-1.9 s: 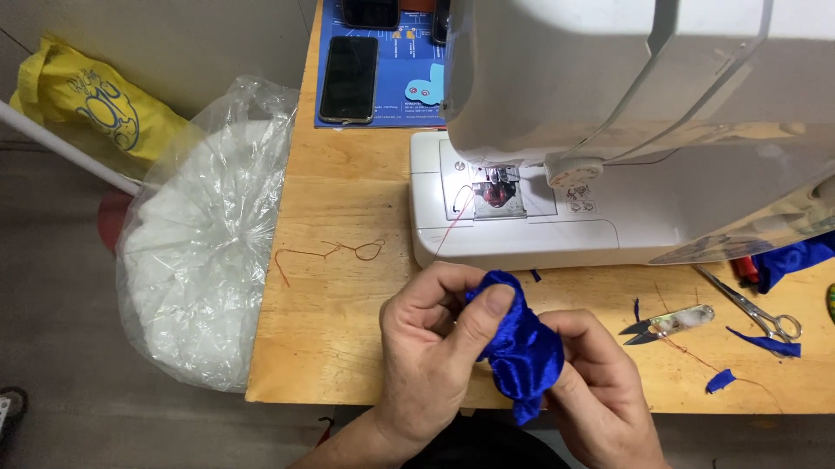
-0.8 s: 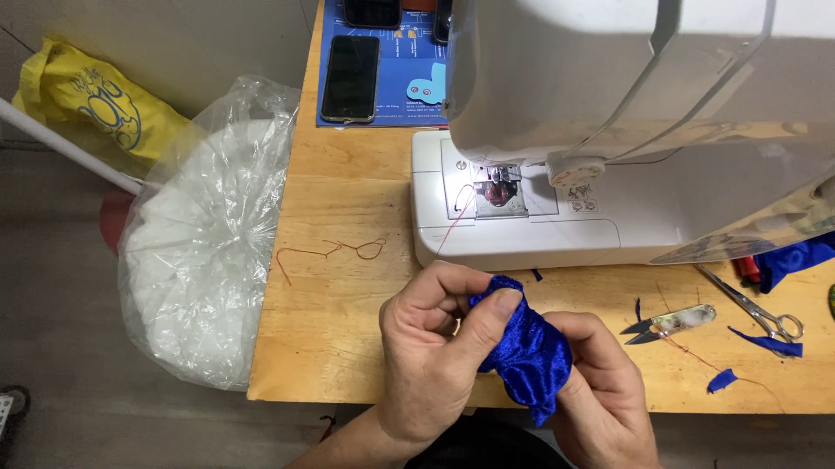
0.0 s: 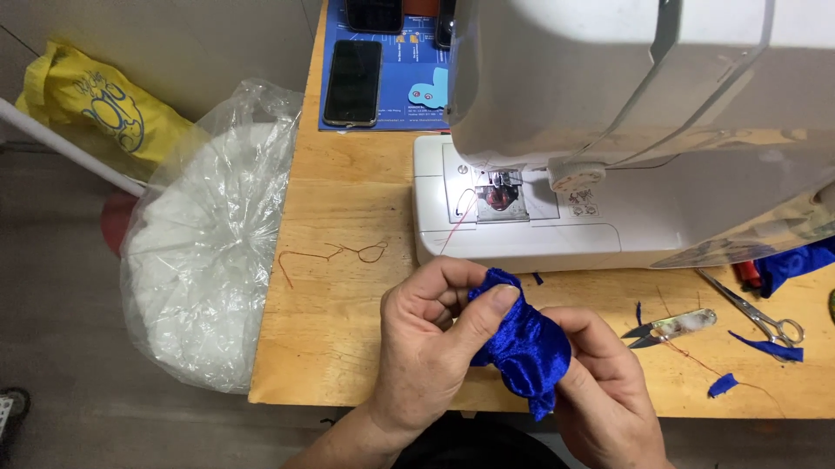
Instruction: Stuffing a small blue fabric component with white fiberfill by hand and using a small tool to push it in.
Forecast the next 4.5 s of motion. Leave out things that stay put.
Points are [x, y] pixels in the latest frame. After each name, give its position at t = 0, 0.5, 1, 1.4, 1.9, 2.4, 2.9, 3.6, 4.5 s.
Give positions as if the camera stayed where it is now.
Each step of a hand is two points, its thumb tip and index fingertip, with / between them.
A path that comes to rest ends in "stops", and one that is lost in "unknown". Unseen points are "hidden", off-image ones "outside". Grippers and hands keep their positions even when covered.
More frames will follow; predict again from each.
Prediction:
left hand: [508, 294]/[498, 289] [509, 300]/[495, 311] [504, 300]/[489, 313] [494, 286]/[490, 290] [515, 300]/[508, 292] [514, 293]/[501, 309] [500, 285]/[496, 281] [503, 293]/[496, 304] [515, 297]/[506, 298]
right hand: [552, 350]/[532, 323] [545, 354]/[527, 331] [548, 353]/[528, 328] [547, 350]/[525, 325] [542, 347]/[527, 333] [546, 351]/[525, 325] [545, 343]/[526, 322] [553, 351]/[532, 322] [557, 346]/[538, 339]

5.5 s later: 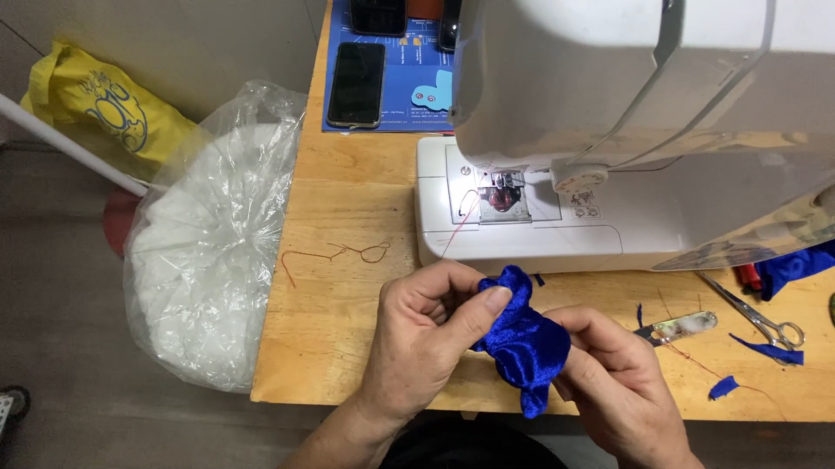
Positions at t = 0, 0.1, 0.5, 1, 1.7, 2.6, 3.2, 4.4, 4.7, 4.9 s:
blue velvet sewn toy shell: [523, 339] [522, 339] [519, 334] [519, 334] [527, 334] [523, 316] [506, 301] [519, 327] [523, 330] [513, 323]
left hand: [505, 295]/[500, 308] [504, 295]/[497, 307] [498, 288]/[492, 302] [496, 290]/[491, 290] [505, 299]/[501, 298] [500, 296]/[498, 274] [470, 307]/[451, 224] [502, 307]/[490, 286] [504, 314]/[490, 287] [493, 299]/[478, 287]
right hand: [557, 346]/[533, 336] [554, 343]/[534, 332] [555, 343]/[531, 334] [554, 343]/[529, 331] [557, 339]/[536, 333] [562, 331]/[545, 320] [567, 343]/[550, 303] [554, 347]/[540, 340] [556, 335]/[543, 328] [548, 344]/[539, 331]

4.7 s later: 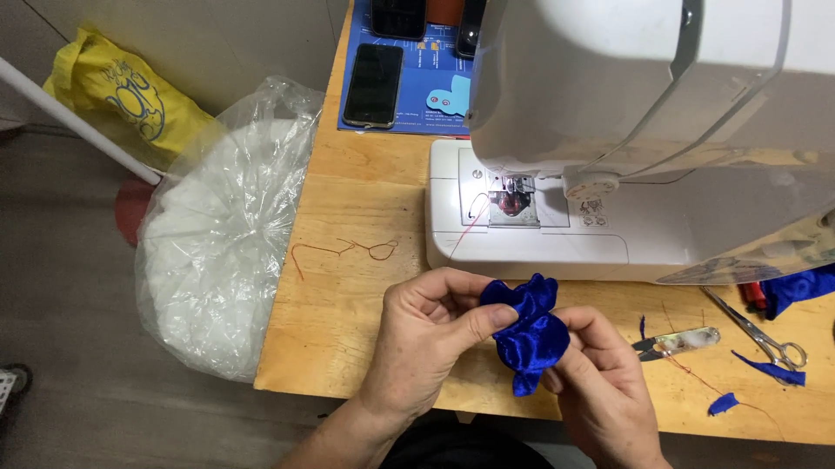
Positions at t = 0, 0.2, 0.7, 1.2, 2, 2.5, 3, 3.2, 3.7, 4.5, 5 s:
blue velvet sewn toy shell: [527, 332] [517, 325] [501, 311] [482, 305] [506, 332] [500, 333] [506, 330] [500, 333] [495, 344] [458, 341] [441, 333]
thin flat metal tool: hidden hidden hidden hidden [612, 311] [603, 317] [611, 324] [606, 333] [599, 326] [548, 334] [535, 323]
left hand: [510, 315]/[497, 288] [500, 300]/[485, 288] [476, 284]/[470, 266] [450, 305]/[427, 262] [458, 312]/[453, 300] [431, 301]/[448, 261] [453, 339]/[454, 305] [446, 333]/[430, 293] [447, 328]/[425, 304] [426, 334]/[433, 299] [449, 390]/[452, 360]
right hand: [559, 340]/[547, 333] [551, 349]/[542, 335] [541, 344]/[529, 321] [640, 352]/[603, 330] [535, 320]/[554, 326] [525, 337]/[552, 337] [538, 333]/[565, 339] [523, 346]/[559, 342] [552, 345]/[556, 337] [535, 345]/[505, 321] [557, 331]/[555, 311]

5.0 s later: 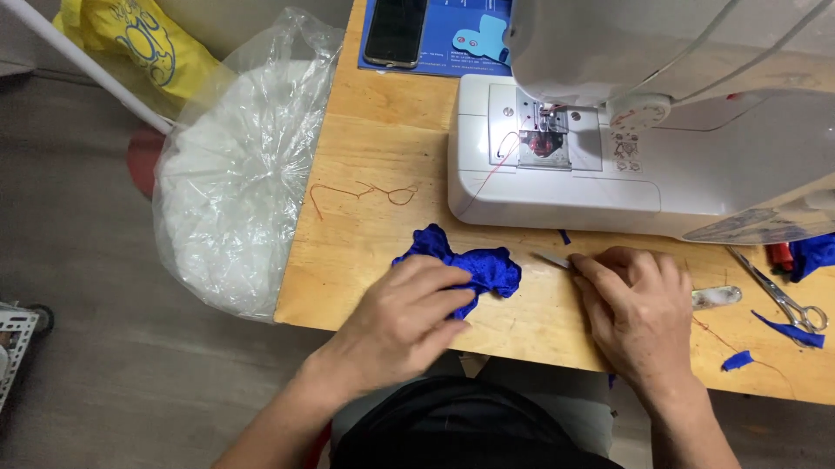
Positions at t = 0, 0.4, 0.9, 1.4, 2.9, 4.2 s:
blue velvet sewn toy shell: [465, 267] [465, 265] [489, 279] [494, 293] [505, 244] [469, 213]
thin flat metal tool: [561, 262] [623, 269] stops
left hand: [470, 323]/[474, 294] [462, 295]/[463, 291] [471, 283]/[474, 276] [468, 249]/[462, 246] [475, 222]/[478, 210] [464, 237]/[468, 233]
right hand: [578, 277]/[578, 257] [504, 288]/[509, 270] [529, 269]/[524, 250] [512, 301]/[524, 254] [534, 253]/[549, 185] [481, 302]/[494, 261]

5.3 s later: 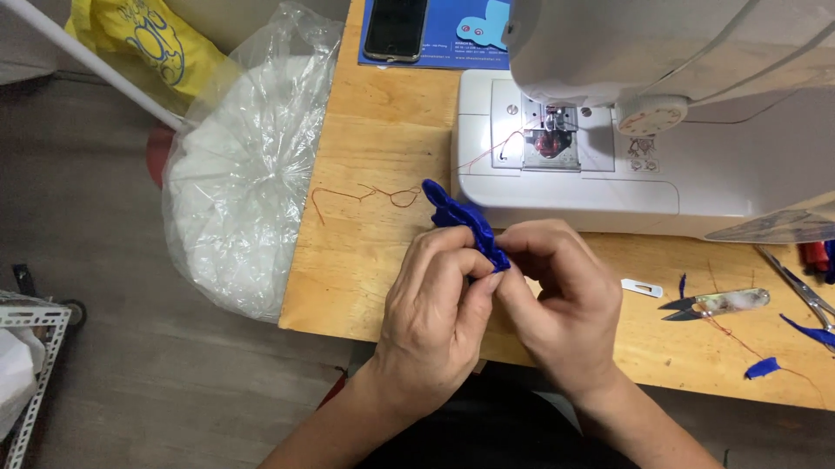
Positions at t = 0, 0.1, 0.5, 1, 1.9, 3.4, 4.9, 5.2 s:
blue velvet sewn toy shell: [467, 225] [465, 226] [445, 228] [449, 228] [468, 249] [480, 243] [463, 207] [461, 210]
wad of white fiberfill: hidden hidden hidden hidden hidden hidden [482, 322] [392, 253]
left hand: [491, 274]/[484, 271] [488, 280]/[481, 274] [452, 280]/[452, 273] [259, 216]/[273, 203] [274, 202]/[277, 210] [307, 168]/[319, 187] [471, 357]/[500, 260] [379, 273]/[347, 226]
right hand: [499, 262]/[501, 248] [496, 266]/[493, 257] [477, 255]/[470, 255] [483, 244]/[471, 235] [490, 245]/[495, 255] [506, 248]/[500, 255] [484, 239]/[492, 234] [471, 255]/[478, 251]

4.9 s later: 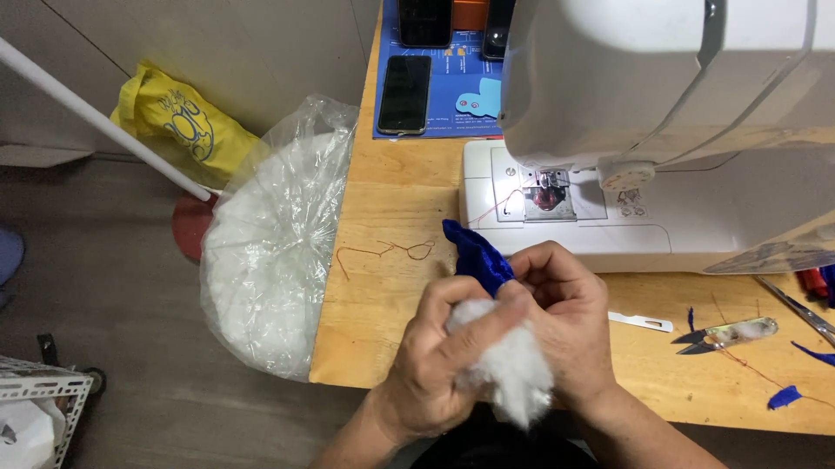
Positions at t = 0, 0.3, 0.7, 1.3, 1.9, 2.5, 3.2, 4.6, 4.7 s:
blue velvet sewn toy shell: [479, 258] [477, 261] [475, 249] [465, 253] [471, 252] [469, 251] [486, 243] [476, 230] [484, 236]
wad of white fiberfill: [506, 358] [420, 303] [480, 325] [463, 336] [479, 328] [472, 338] [496, 365] [482, 340] [474, 334]
left hand: [500, 389]/[516, 303] [410, 321]/[382, 281] [485, 338]/[478, 316] [478, 324]/[471, 292] [494, 338]/[480, 299] [482, 304]/[477, 284] [486, 314]/[493, 302] [479, 281]/[461, 256] [469, 276]/[462, 253]
right hand: [500, 285]/[507, 281] [489, 300]/[496, 296] [501, 290]/[507, 286] [488, 300]/[487, 293] [503, 296]/[504, 300] [502, 307]/[508, 303] [521, 306]/[522, 299] [506, 286]/[509, 281] [495, 293]/[500, 289]

